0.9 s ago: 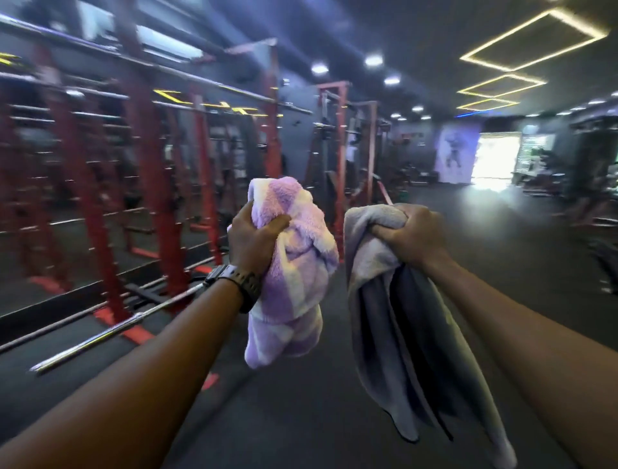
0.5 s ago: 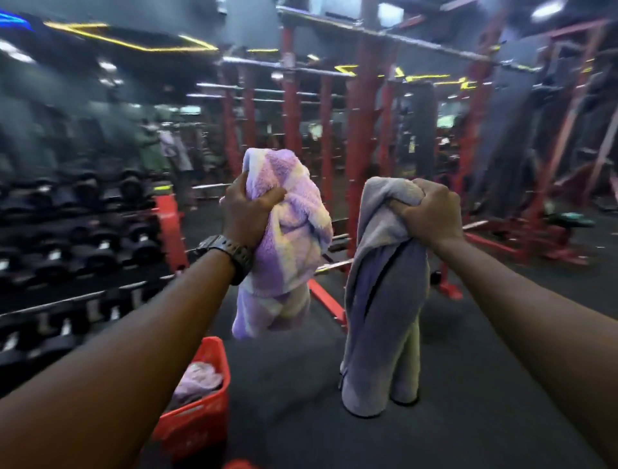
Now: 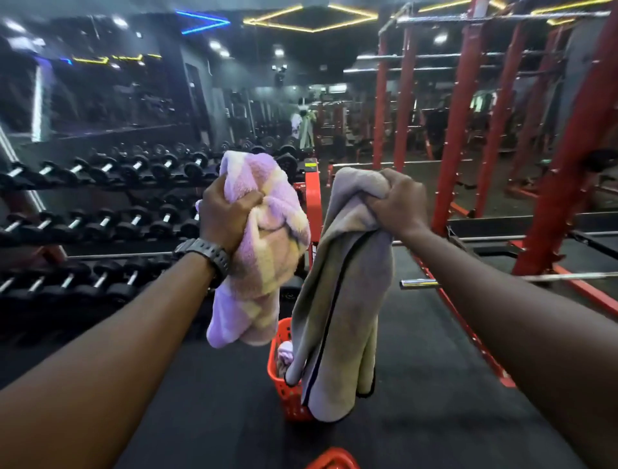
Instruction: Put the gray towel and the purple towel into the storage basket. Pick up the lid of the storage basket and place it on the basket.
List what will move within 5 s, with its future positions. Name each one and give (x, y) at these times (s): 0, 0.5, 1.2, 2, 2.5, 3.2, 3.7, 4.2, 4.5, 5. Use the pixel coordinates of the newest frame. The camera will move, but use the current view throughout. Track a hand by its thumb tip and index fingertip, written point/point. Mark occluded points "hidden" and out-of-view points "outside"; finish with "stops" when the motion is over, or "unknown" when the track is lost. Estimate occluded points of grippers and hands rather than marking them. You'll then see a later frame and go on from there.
purple and white towel: (259, 244) (277, 221) (286, 235) (300, 342) (302, 359) stops
gray towel: (343, 290) (337, 249) (305, 263) (318, 340) (325, 358) stops
orange perforated basket lid: (333, 460) (333, 460) (333, 460) (333, 460) (333, 460) (333, 460) outside (375, 423) (359, 318) (296, 282)
left hand: (259, 193)/(253, 189) (267, 190)/(261, 184) (289, 226)/(284, 228) (304, 337)/(298, 332) (308, 363)/(303, 358) (351, 394)/(349, 394) (332, 458)/(326, 461) (364, 374)/(358, 384) (332, 285)/(351, 298) (265, 310)/(274, 296)
right hand: (363, 193)/(371, 192) (325, 187)/(327, 180) (311, 235)/(313, 232) (312, 343)/(317, 339) (316, 367)/(322, 358) (365, 409)/(365, 410) outside (440, 429)/(452, 452) (426, 299)/(429, 314) (333, 289)/(334, 297)

